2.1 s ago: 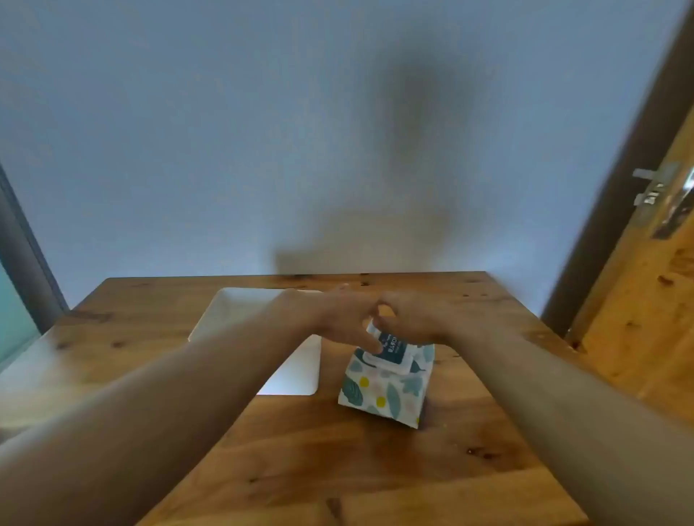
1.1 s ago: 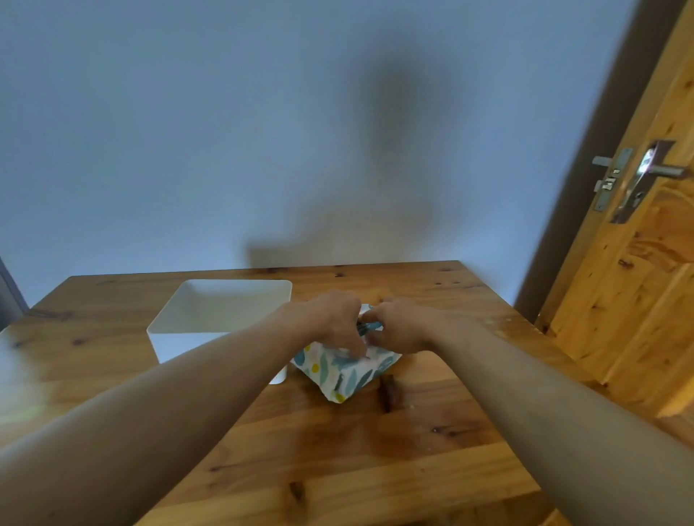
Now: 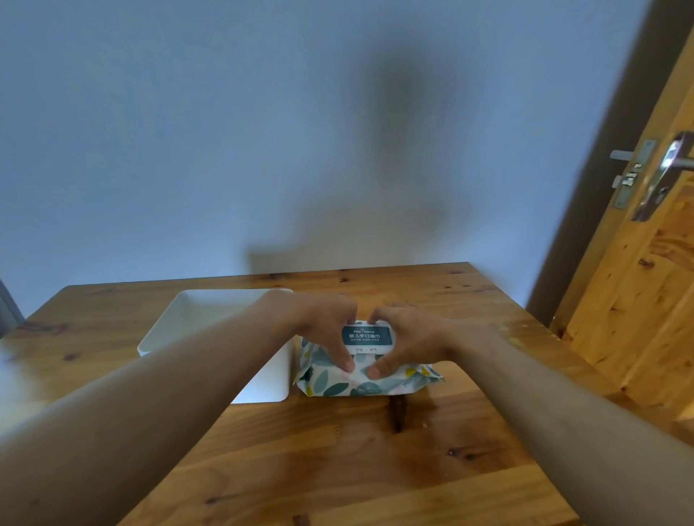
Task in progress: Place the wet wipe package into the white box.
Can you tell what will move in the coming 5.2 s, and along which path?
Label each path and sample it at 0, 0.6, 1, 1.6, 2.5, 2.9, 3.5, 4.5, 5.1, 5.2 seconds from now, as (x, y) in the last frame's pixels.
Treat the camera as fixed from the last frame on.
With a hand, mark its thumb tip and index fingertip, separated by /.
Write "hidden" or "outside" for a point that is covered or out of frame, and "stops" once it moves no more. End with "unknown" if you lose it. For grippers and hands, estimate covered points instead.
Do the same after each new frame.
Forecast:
leaf-patterned wet wipe package: (367, 363) (366, 358) (371, 322) (325, 269) (224, 303) (222, 317) (217, 319) (215, 307) (202, 308) (203, 310)
left hand: (354, 367)/(356, 329) (351, 355)/(352, 324) (355, 323)/(361, 284) (302, 259)/(319, 234) (216, 293)/(224, 261) (216, 301)/(222, 271) (208, 338)/(214, 299) (210, 288)/(213, 264) (215, 283)/(211, 255) (208, 285)/(211, 255)
right hand: (367, 373)/(364, 324) (371, 361)/(370, 318) (373, 322)/(374, 277) (322, 264)/(333, 218) (214, 298)/(229, 252) (210, 312)/(228, 270) (203, 330)/(233, 289) (204, 286)/(245, 259) (203, 286)/(236, 275) (211, 294)/(235, 280)

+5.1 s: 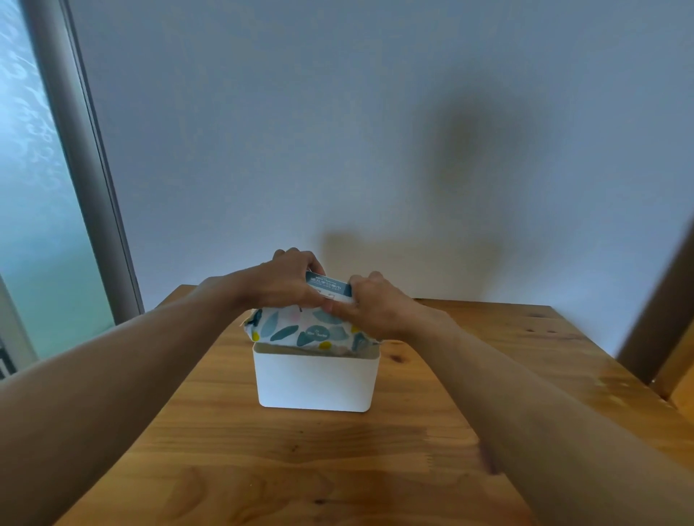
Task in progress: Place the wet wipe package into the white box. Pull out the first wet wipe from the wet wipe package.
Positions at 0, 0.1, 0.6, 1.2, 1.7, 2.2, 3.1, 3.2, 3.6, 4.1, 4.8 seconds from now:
leaf-patterned wet wipe package: (317, 320) (317, 322) (330, 323) (345, 328) (357, 325) (358, 319) (352, 327) (350, 329) (347, 339) (349, 346) (359, 348)
white plastic box: (317, 369) (317, 369) (317, 369) (338, 377) (348, 378) (351, 378) (342, 372) (341, 371) (339, 370) (342, 370) (356, 371)
left hand: (335, 300)/(324, 274) (327, 301)/(324, 274) (335, 307)/(336, 281) (345, 308)/(338, 285) (357, 301)/(352, 279) (324, 270)/(339, 299) (330, 289)/(331, 304) (336, 304)/(333, 298) (343, 337)/(345, 310) (338, 356)/(339, 344) (351, 356)/(356, 338)
right hand: (321, 300)/(342, 294) (325, 308)/(341, 299) (348, 321)/(354, 306) (361, 323)/(372, 309) (369, 315)/(383, 310) (365, 307)/(386, 308) (356, 324)/(374, 313) (352, 333)/(369, 317) (356, 352)/(361, 338) (376, 360)/(365, 341) (377, 362)/(376, 343)

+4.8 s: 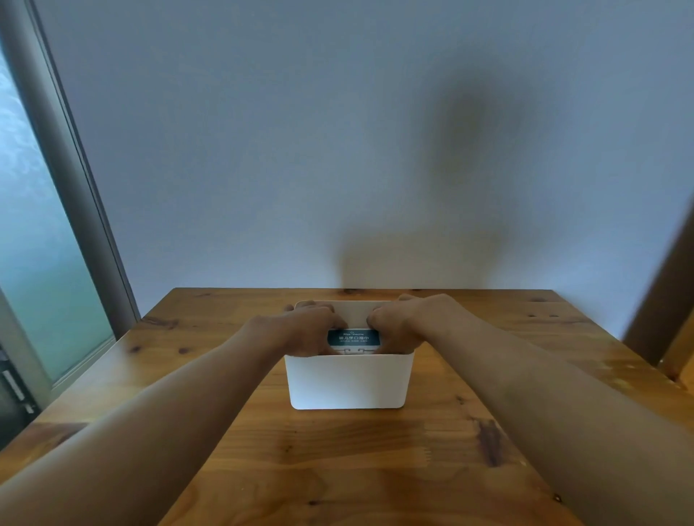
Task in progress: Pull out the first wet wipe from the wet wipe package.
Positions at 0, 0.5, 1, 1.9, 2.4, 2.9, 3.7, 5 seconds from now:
left hand: (344, 351)/(350, 333) (338, 350)/(345, 335) (344, 349)/(345, 334) (323, 312)/(322, 301) (338, 327)/(339, 332) (332, 319)/(343, 327) (342, 329)/(343, 332) (341, 327)/(345, 330)
right hand: (371, 356)/(371, 337) (373, 349)/(371, 336) (350, 349)/(355, 334) (359, 293)/(370, 279) (350, 301)/(359, 313) (336, 340)/(334, 326) (343, 321)/(357, 335) (352, 328)/(348, 328)

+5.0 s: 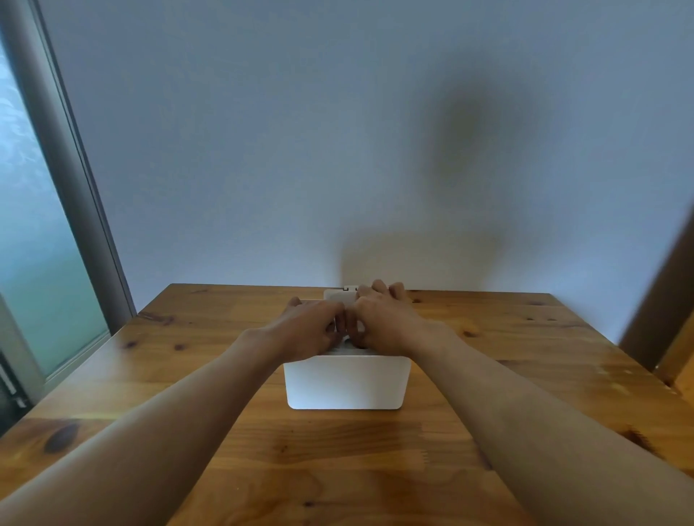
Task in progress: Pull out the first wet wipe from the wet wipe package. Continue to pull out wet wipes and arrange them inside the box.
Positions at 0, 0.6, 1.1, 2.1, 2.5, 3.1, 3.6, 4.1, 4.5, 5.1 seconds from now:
white wet wipe: hidden hidden hidden hidden hidden hidden (355, 334) (355, 332) (355, 325) (348, 321)
left hand: (340, 327)/(344, 329) (339, 334)/(345, 328) (338, 337)/(343, 326) (340, 338)/(337, 334) (334, 334)/(337, 332) (338, 332)/(347, 328) (354, 332)/(351, 328) (347, 330)/(349, 330) (352, 325)/(347, 331) (346, 305)/(356, 313)
right hand: (350, 327)/(346, 327) (352, 329)/(351, 335) (349, 331)/(357, 338) (345, 332)/(349, 339) (352, 329)/(354, 340) (357, 317)/(360, 314) (360, 317)/(362, 324) (357, 316)/(357, 319) (364, 309)/(360, 308) (351, 311)/(356, 317)

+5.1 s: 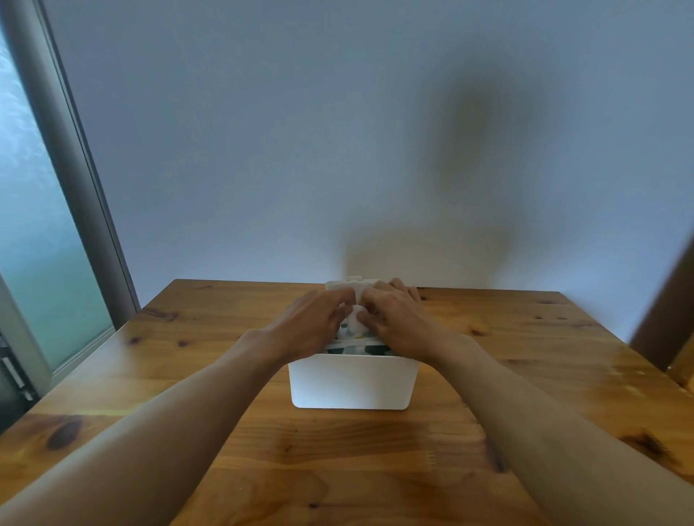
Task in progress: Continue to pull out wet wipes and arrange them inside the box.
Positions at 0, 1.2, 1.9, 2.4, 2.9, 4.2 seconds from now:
left hand: (352, 302)/(362, 311) (351, 290)/(351, 307) (350, 323)/(351, 323) (339, 313)/(347, 316) (355, 318)/(346, 324) (359, 310)/(348, 299)
right hand: (357, 309)/(362, 314) (362, 306)/(364, 297) (361, 316)/(360, 298) (366, 294)/(366, 306) (371, 293)/(368, 308) (380, 285)/(380, 293)

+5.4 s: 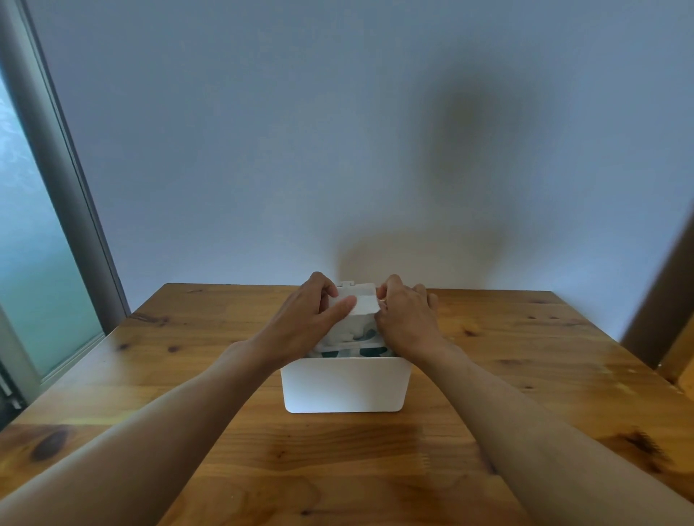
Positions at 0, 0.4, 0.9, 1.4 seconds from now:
left hand: (354, 298)/(341, 297) (336, 292)/(330, 296) (334, 293)/(329, 294) (333, 282)/(327, 288)
right hand: (380, 297)/(378, 294) (380, 298)/(381, 300) (367, 307)/(378, 309) (375, 289)/(378, 295)

